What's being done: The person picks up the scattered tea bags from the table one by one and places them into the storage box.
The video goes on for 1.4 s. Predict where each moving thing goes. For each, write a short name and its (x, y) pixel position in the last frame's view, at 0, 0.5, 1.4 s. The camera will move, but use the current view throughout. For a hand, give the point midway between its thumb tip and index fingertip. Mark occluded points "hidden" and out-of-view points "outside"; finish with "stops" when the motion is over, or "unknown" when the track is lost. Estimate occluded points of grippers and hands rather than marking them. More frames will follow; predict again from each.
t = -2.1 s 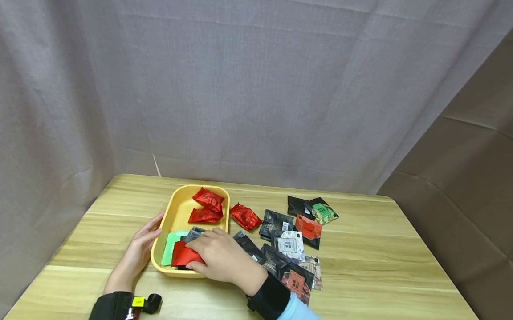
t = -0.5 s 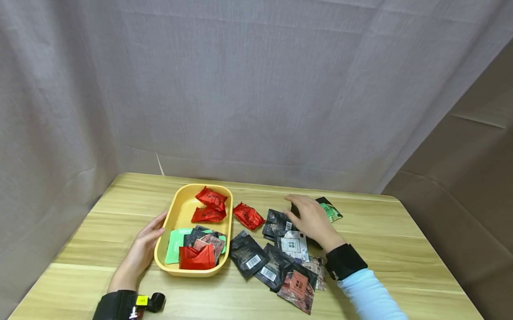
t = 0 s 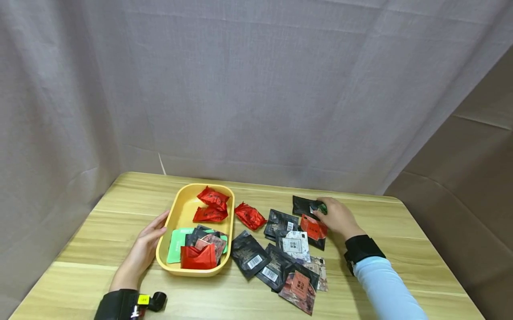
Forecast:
black tea bag with green label: (321, 208) (324, 209) (303, 198)
right hand: (323, 204) (330, 207) (309, 200)

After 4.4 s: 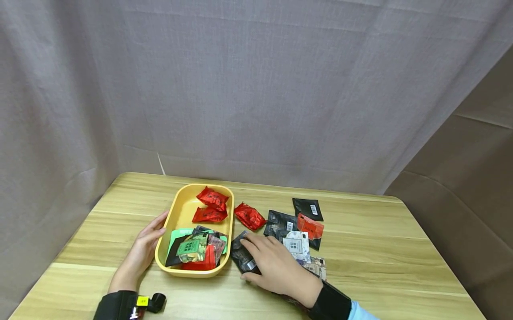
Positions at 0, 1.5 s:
black tea bag with barcode: (244, 254) (250, 237)
right hand: (249, 256) (264, 236)

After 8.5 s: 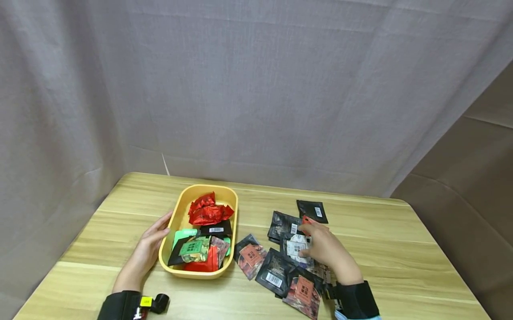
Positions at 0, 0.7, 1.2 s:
black tea bag with white pattern: (296, 247) (300, 242) (272, 221)
right hand: (306, 239) (311, 237) (285, 216)

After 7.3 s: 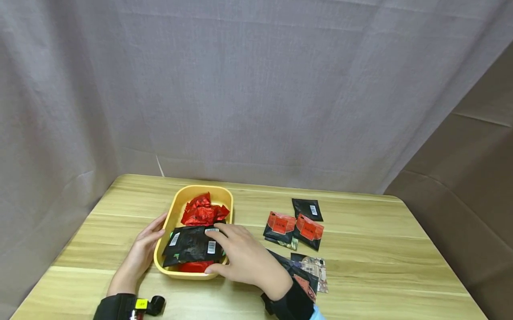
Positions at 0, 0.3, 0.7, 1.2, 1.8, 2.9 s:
black tea bag with barcode: (261, 278) (261, 278) (261, 278) (268, 273) (265, 265) (205, 211)
right hand: (215, 250) (241, 261) (264, 276) (272, 277) (269, 266) (214, 215)

